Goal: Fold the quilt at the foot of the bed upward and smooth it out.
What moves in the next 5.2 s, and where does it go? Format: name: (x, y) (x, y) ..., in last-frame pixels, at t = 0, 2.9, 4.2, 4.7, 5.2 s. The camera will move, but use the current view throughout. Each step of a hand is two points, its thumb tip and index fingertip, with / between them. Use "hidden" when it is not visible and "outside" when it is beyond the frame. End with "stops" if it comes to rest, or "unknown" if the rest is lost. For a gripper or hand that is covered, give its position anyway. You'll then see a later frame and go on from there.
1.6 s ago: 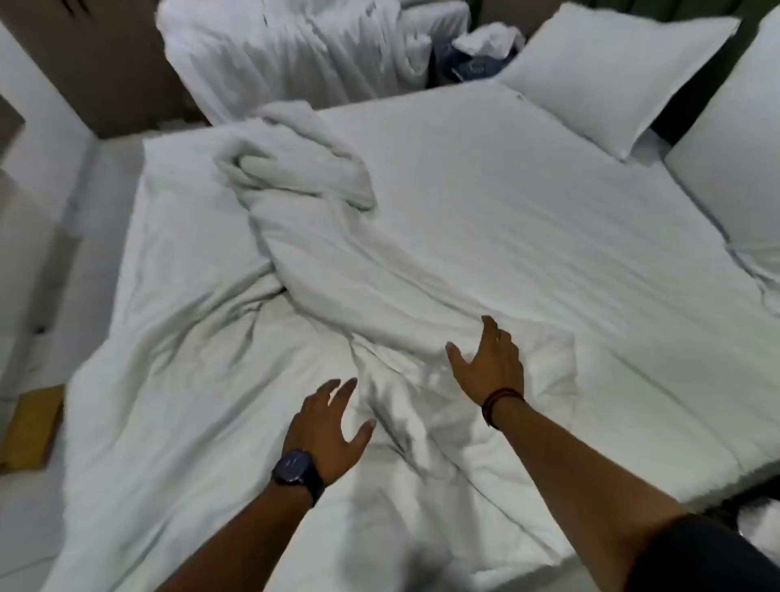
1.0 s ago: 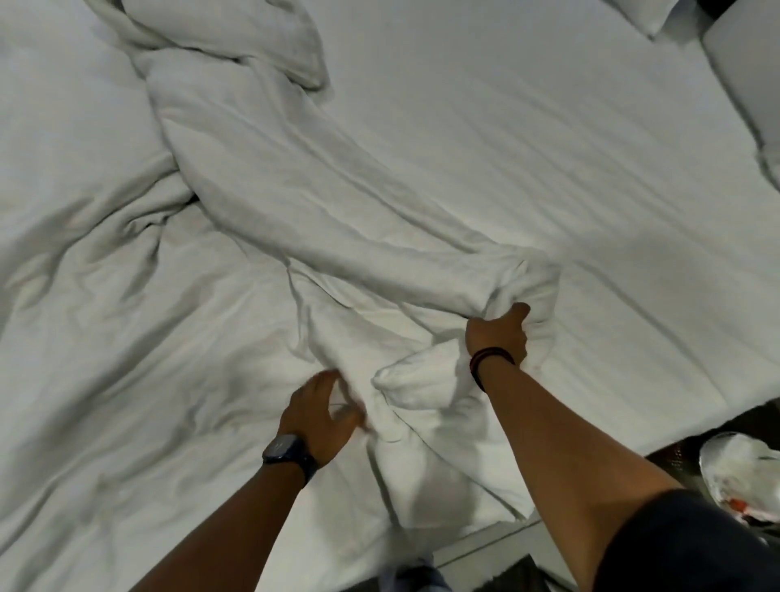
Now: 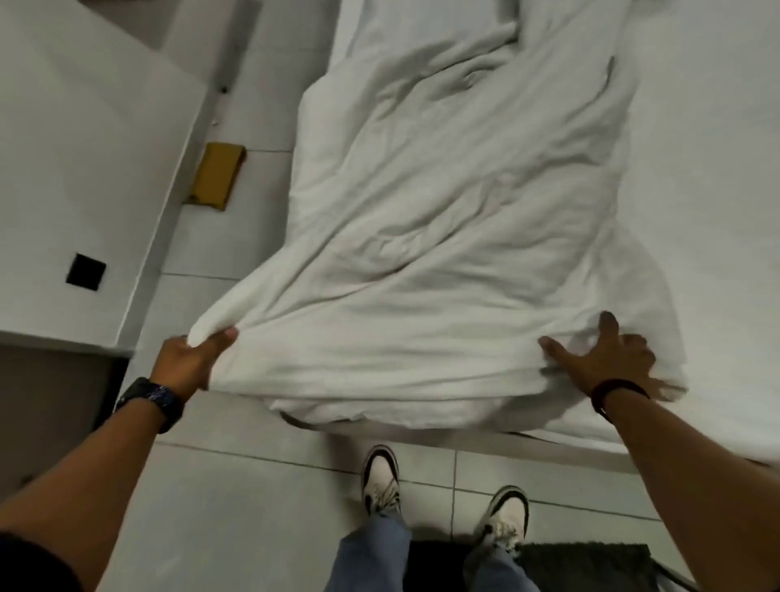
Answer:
white quilt: (457, 214) (452, 268) (511, 34) stops
left hand: (238, 330)/(229, 337) (290, 415)/(281, 410) outside unknown
right hand: (542, 341)/(605, 319) (551, 333)/(595, 309) outside unknown

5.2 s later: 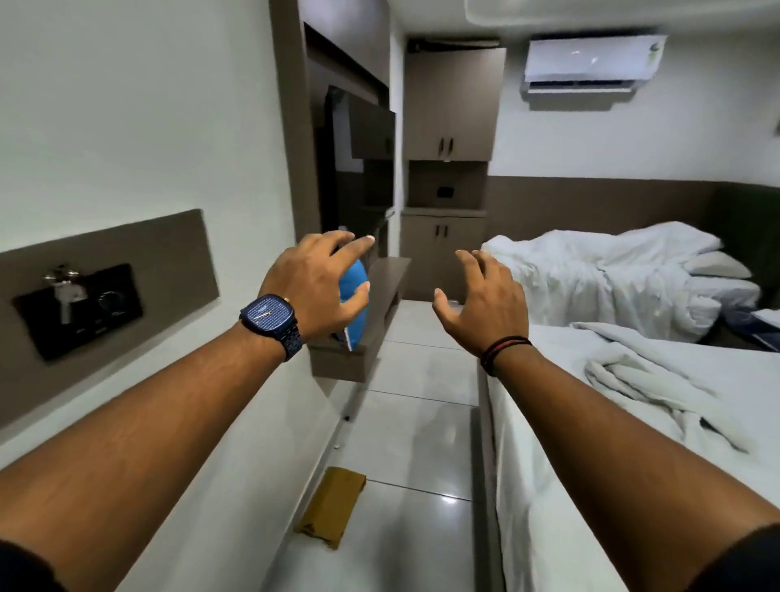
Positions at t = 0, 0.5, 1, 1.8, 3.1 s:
left hand: (366, 284)/(364, 242) (472, 257)/(475, 230) (489, 230)/(492, 214) (520, 208)/(522, 198) (625, 296)/(643, 299)
right hand: (441, 290)/(463, 255) (519, 253)/(538, 230) (522, 231)/(538, 213) (541, 203)/(553, 195) (617, 307)/(626, 316)

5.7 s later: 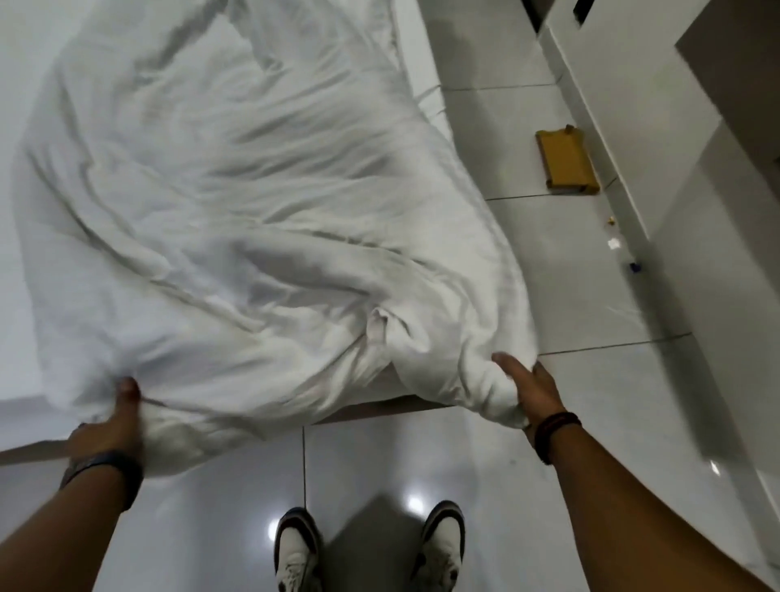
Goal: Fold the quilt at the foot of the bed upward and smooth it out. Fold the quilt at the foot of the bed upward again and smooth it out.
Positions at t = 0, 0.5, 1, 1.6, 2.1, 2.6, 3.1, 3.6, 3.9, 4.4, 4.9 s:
white quilt: (274, 183) (259, 201) (232, 36) (232, 36) (232, 36) (232, 36) (232, 36) (232, 36) (269, 12) outside outside
right hand: (493, 351)/(493, 354) (477, 379)/(488, 372) (413, 304)/(441, 263) (425, 222)/(430, 182) outside outside outside outside outside outside outside

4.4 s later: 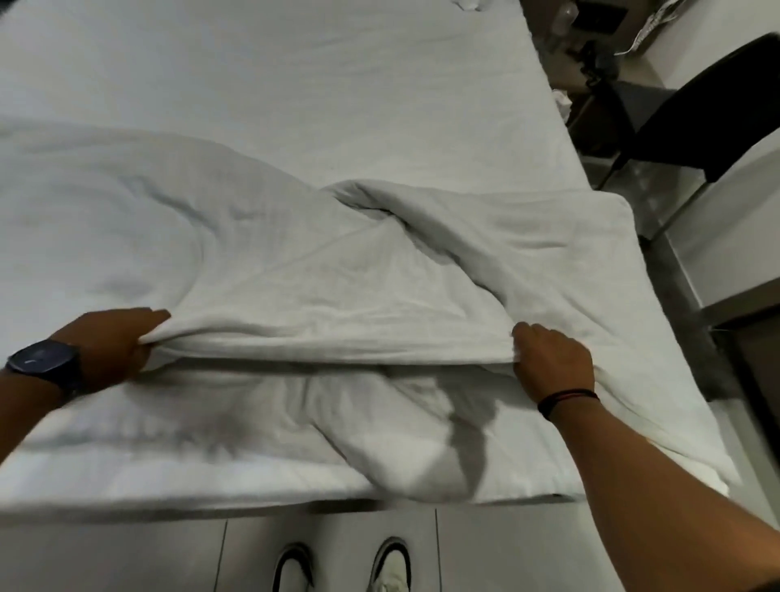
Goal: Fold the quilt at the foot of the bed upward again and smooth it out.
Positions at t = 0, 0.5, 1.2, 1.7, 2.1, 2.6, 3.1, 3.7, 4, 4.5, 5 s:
white quilt: (329, 293) (338, 321) (378, 319) (403, 330) (430, 323) (457, 323) (462, 317) (447, 306) (447, 306) (439, 311) (407, 295)
left hand: (134, 350)/(153, 328) (241, 471)/(246, 395) (249, 461)/(259, 414) (372, 504)/(378, 454) (549, 493)/(546, 442) (574, 485)/(584, 458) (592, 516)/(579, 460) (602, 358)/(561, 333) (482, 228)/(459, 221) (432, 213)/(418, 213) (413, 159)/(391, 166)
right hand: (530, 343)/(526, 353) (502, 473)/(483, 437) (521, 486)/(505, 460) (527, 500)/(522, 460) (632, 468)/(613, 439) (652, 482)/(655, 453) (605, 501)/(613, 457) (619, 390)/(622, 380) (578, 275)/(579, 266) (540, 214)/(545, 209) (491, 184)/(504, 159)

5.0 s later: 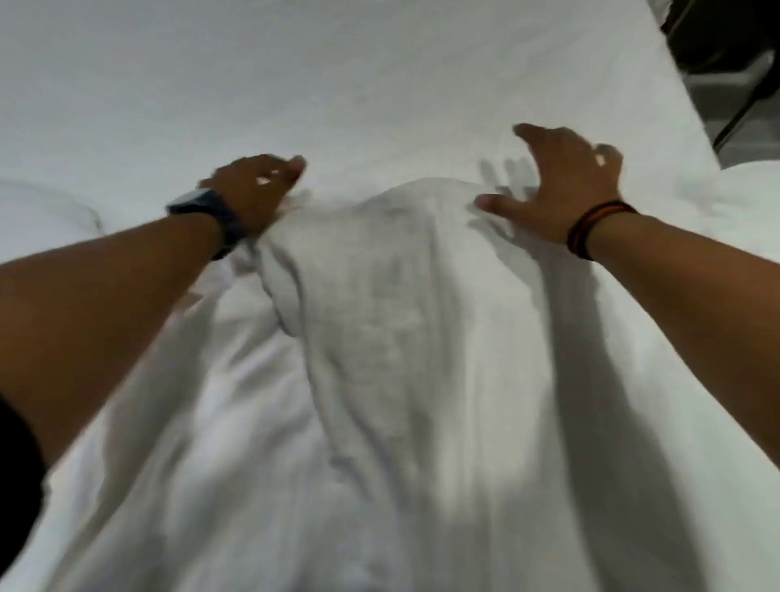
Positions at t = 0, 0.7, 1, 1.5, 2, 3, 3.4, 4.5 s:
white quilt: (353, 391) (213, 378) (216, 361) (129, 363) (54, 424) outside outside (85, 488)
left hand: (311, 167)/(295, 176) (55, 165)/(59, 142) (65, 224)/(55, 209) outside outside outside outside outside
right hand: (480, 199)/(516, 133) (329, 174)/(372, 116) (300, 212)/(332, 192) (117, 222)/(183, 190) (62, 295)/(136, 254) outside outside outside

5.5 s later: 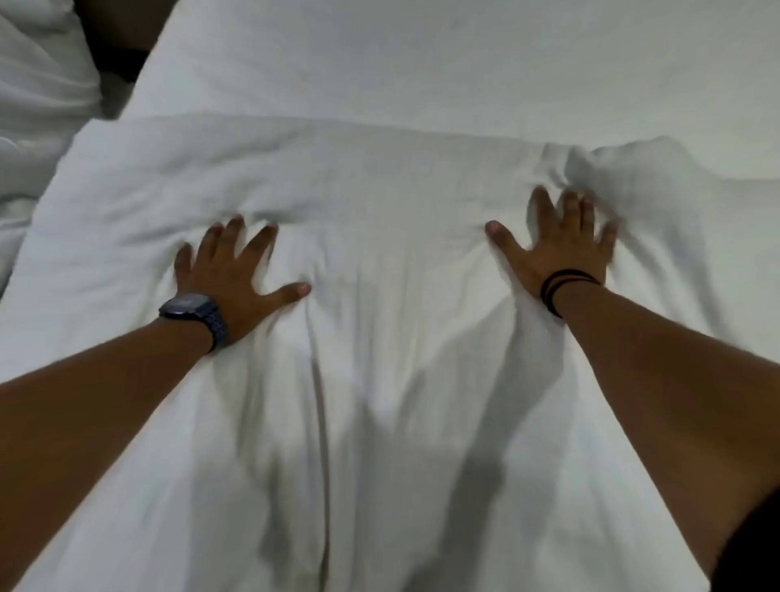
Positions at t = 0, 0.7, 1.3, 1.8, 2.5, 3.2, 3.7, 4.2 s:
white quilt: (451, 354) (469, 327) (348, 342) (296, 376) (236, 407) (95, 372) (33, 363) (56, 370)
left hand: (304, 285)/(268, 221) (376, 249)/(341, 187) (262, 256)/(261, 191) (232, 269)/(239, 206) (136, 326)/(209, 248) (86, 198)/(126, 138) (42, 156)/(97, 169) (64, 163)/(107, 163)
right hand: (496, 225)/(546, 188) (551, 161)/(602, 133) (384, 245)/(449, 220) (313, 310)/(398, 290) (175, 376)/(254, 388) outside outside outside

